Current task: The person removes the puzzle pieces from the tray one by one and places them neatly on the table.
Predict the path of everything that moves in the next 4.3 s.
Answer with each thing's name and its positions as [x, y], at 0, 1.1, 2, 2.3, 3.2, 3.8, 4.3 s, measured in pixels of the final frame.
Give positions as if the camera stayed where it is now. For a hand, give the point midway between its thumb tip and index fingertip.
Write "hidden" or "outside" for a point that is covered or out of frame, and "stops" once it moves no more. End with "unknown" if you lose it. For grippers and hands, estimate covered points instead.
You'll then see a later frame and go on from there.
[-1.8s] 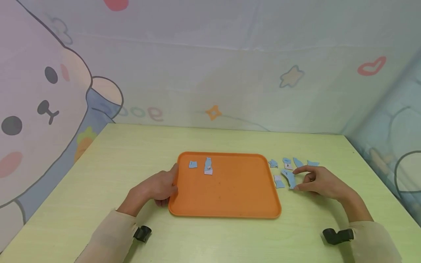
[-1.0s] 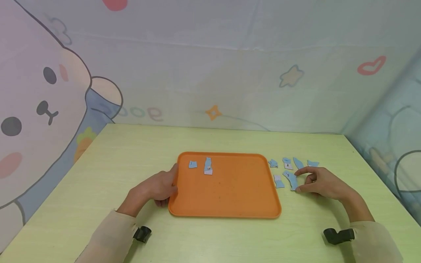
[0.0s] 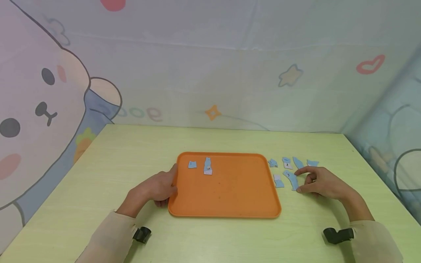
right hand: [289, 179] [280, 170] [261, 170] [257, 170] [231, 167] [222, 168] [216, 167]

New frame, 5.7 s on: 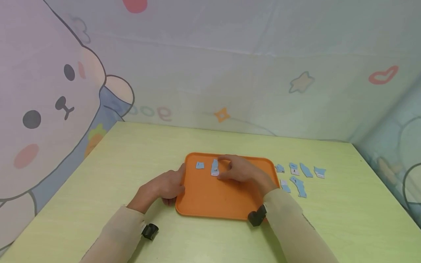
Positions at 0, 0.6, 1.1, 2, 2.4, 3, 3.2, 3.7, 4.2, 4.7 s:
long blue and white puzzle piece: [215, 168] [215, 168] [215, 169] [217, 171] [221, 175] [227, 181] [228, 182] [232, 184] [237, 186] [243, 186]
right hand: [216, 166] [214, 165] [215, 166] [217, 169] [221, 172] [227, 178] [227, 179] [231, 181] [235, 183] [241, 183]

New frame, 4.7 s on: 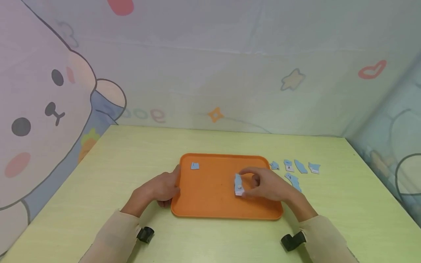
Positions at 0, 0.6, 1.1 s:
long blue and white puzzle piece: [239, 185] [247, 183] hidden

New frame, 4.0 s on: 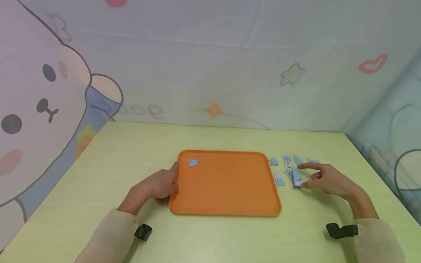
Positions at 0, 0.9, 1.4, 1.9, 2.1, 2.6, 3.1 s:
long blue and white puzzle piece: [297, 178] [306, 179] stops
right hand: [292, 174] [301, 175] [302, 176] [302, 172] [302, 168] [286, 163] unknown

